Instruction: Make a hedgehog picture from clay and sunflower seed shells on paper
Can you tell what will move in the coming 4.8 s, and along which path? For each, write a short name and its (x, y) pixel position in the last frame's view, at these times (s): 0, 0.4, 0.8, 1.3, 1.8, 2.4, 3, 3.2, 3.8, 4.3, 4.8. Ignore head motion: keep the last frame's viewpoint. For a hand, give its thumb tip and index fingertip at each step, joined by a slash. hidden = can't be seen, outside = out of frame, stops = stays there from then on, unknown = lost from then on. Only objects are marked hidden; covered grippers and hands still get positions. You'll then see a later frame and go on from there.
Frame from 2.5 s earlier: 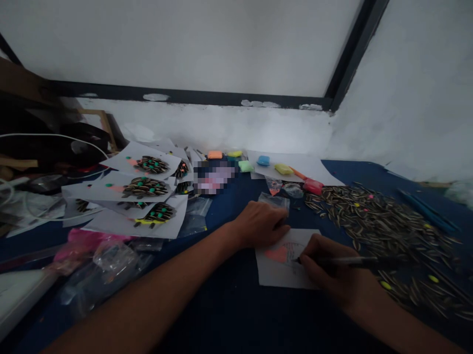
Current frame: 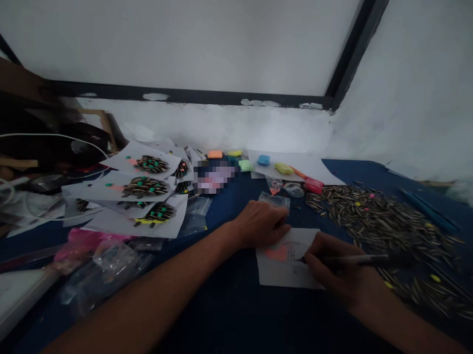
black pen: (355, 259) (347, 264) (345, 264) (345, 264) (350, 261) (349, 261) (351, 260) (350, 260) (349, 260) (359, 248) (355, 249)
right hand: (303, 256)/(314, 269) (300, 259)/(308, 273) (297, 259)/(306, 272) (299, 259)/(307, 273) (301, 258)/(310, 271) (300, 259)/(310, 272) (300, 257)/(314, 271) (301, 258)/(314, 271) (300, 259)/(312, 273) (310, 248)/(322, 261) (307, 242)/(318, 257)

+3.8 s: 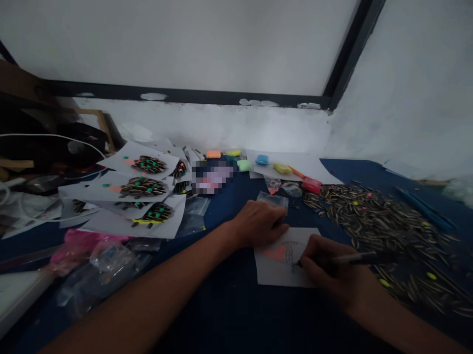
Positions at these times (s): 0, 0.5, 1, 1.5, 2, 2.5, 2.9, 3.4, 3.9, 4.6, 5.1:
black pen: (347, 259) (356, 247) (352, 248) (347, 249) (348, 248) (348, 249) (348, 249) (357, 246) (351, 248) (351, 248) (356, 246)
right hand: (298, 258)/(310, 272) (308, 247)/(320, 260) (305, 241)/(315, 256) (303, 243)/(309, 256) (303, 242)/(311, 256) (303, 244)/(310, 257) (304, 243)/(312, 257) (307, 241)/(320, 258) (305, 242)/(313, 257) (304, 243)/(313, 258) (308, 244)/(317, 257)

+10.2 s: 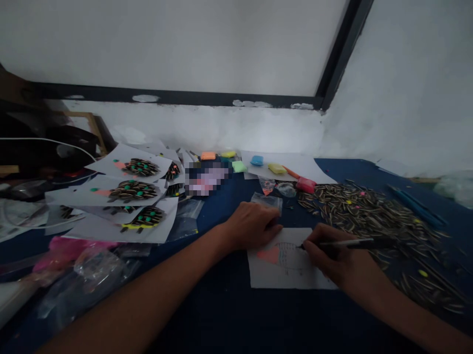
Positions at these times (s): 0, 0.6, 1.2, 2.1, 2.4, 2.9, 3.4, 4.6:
black pen: (348, 243) (350, 243) (349, 244) (349, 245) (350, 249) (343, 251) stops
right hand: (301, 241)/(313, 256) (303, 242)/(316, 256) (303, 243)/(315, 257) (303, 244)/(314, 256) (302, 247)/(314, 259) (297, 247)/(305, 262) (297, 249)/(306, 263) (299, 247)/(309, 261)

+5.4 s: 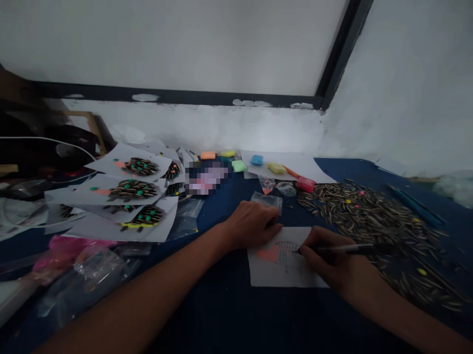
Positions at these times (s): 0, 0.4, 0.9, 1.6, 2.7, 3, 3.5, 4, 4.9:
black pen: (345, 249) (350, 245) (349, 244) (348, 245) (357, 241) (356, 249) (346, 256) stops
right hand: (298, 247)/(310, 261) (302, 246)/(314, 258) (301, 246)/(312, 257) (301, 246)/(311, 258) (309, 243)/(323, 255) (308, 246)/(320, 260) (295, 253)/(305, 263) stops

